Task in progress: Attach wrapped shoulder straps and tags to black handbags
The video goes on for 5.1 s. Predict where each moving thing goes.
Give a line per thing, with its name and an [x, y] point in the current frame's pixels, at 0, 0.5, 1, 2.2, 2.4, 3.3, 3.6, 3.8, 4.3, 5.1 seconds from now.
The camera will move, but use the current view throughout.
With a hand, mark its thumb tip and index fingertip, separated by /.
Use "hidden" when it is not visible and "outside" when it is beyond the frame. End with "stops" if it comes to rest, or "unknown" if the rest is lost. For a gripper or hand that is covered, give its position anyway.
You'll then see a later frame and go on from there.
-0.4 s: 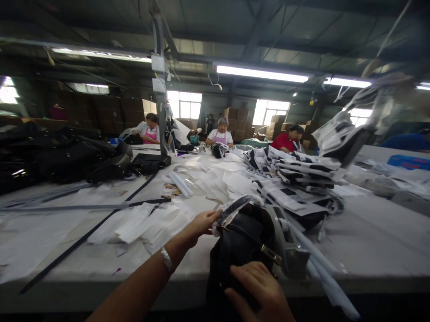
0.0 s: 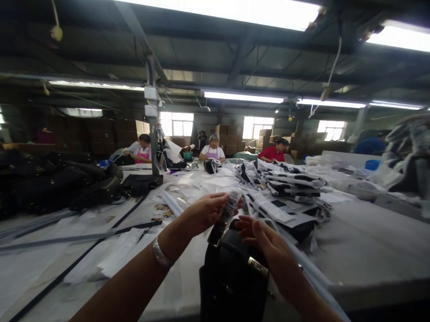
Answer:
black handbag with wrapped handle: [235, 273] [247, 298] [239, 309] [235, 303] [234, 306] [233, 302] [236, 301] [238, 299] [241, 290] [235, 294]
left hand: [232, 198]/[239, 200] [243, 229]/[249, 240] [235, 240]/[239, 248] [238, 233]/[239, 248] [238, 232]/[239, 247] [229, 230]/[233, 224] [228, 234]/[237, 231] [225, 251]/[235, 248] [233, 229]/[241, 239] [217, 259]/[219, 256]
right hand: [252, 222]/[238, 222] [252, 191]/[248, 190] [240, 218]/[231, 226] [246, 215]/[233, 214] [242, 219]/[228, 216] [224, 243]/[215, 234] [227, 247]/[214, 245] [236, 243]/[221, 236] [216, 278]/[210, 277] [233, 289]/[233, 265]

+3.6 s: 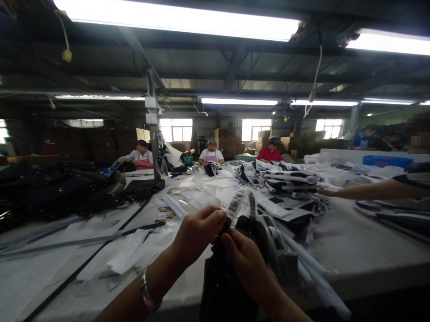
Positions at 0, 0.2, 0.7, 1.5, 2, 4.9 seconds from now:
black handbag with wrapped handle: [232, 276] [234, 275] [236, 268] [233, 276] [232, 279] [232, 248]
left hand: [224, 222]/[232, 219] [222, 237]/[231, 235] [227, 217]/[236, 226] [216, 247]/[219, 245] [219, 245]/[221, 251] [180, 272]/[181, 287]
right hand: [223, 233]/[212, 234] [231, 229]/[219, 225] [215, 261]/[210, 262] [231, 273]/[231, 252] [229, 199]/[220, 204] [204, 315]/[202, 297]

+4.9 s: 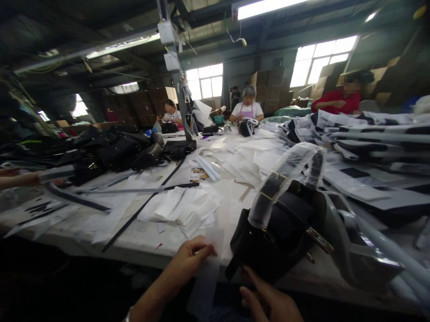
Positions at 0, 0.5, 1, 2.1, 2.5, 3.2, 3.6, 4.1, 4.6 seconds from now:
translucent plastic sleeve: [207, 273] [211, 312] [199, 321] outside outside [225, 275] [225, 263] [234, 255] [235, 256]
left hand: [215, 244]/[217, 255] [219, 291]/[224, 307] [208, 298]/[213, 314] [205, 304]/[198, 296] [206, 303]/[200, 293] [240, 244]/[242, 245] [242, 229]/[242, 229] [242, 227]/[246, 230] [236, 244]/[237, 243]
right hand: [243, 293]/[238, 269] [228, 274]/[223, 268] [230, 271]/[224, 270] [229, 269]/[224, 274] [225, 271]/[224, 289] [239, 267]/[239, 254] [238, 245]/[234, 249] [239, 244]/[236, 254] [240, 244]/[239, 254]

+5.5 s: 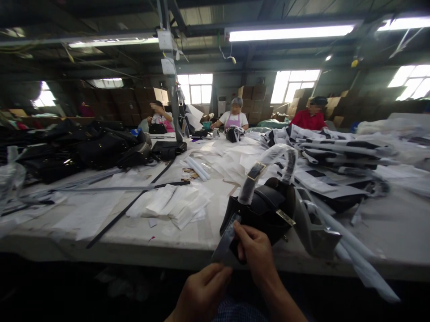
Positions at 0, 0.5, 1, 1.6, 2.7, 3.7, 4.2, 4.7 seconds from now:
black handbag with wrapped handle: [259, 216] [264, 216] [261, 221] [260, 220] [258, 222] [264, 219] [270, 220] [275, 222]
translucent plastic sleeve: [227, 243] [233, 239] [231, 236] [232, 232] [228, 237] [232, 239] [237, 245] [241, 252]
small piece of clear tape: hidden hidden hidden [335, 228] [295, 253] hidden hidden hidden
left hand: [223, 279]/[233, 271] [236, 234]/[233, 234] [238, 235]/[231, 232] [238, 234]/[229, 231] [234, 235]/[232, 232] unknown
right hand: [233, 221]/[233, 242] [236, 227]/[236, 250] [333, 221]/[330, 224] [345, 223]/[335, 225] [295, 260]/[293, 261] [235, 243]/[228, 246] unknown

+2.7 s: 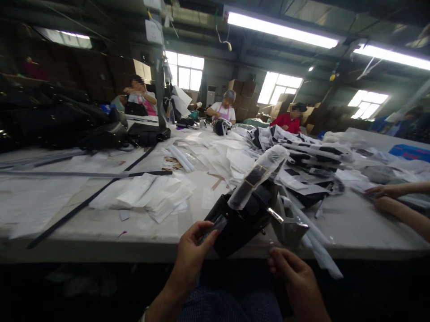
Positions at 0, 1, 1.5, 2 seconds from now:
black handbag with wrapped handle: [242, 217] [247, 214] [252, 216] [257, 217]
translucent plastic sleeve: [210, 233] [215, 235] [219, 241] [224, 248]
right hand: [272, 252]/[268, 253] [218, 239]/[210, 242] unknown

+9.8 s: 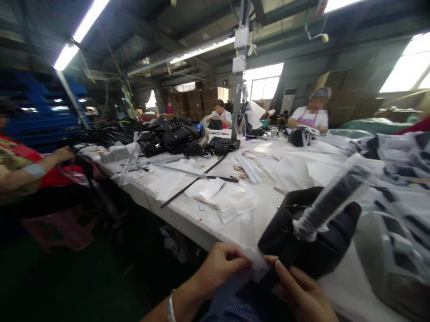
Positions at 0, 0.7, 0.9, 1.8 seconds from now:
translucent plastic sleeve: [241, 279] [228, 291] [232, 292] [275, 262]
left hand: [256, 262]/[257, 268] [243, 282]/[239, 282] [247, 280]/[245, 280] [284, 244]/[285, 246]
right hand: [275, 265]/[267, 260] [277, 250]/[270, 242] [271, 250]/[264, 245] [284, 247]/[278, 252]

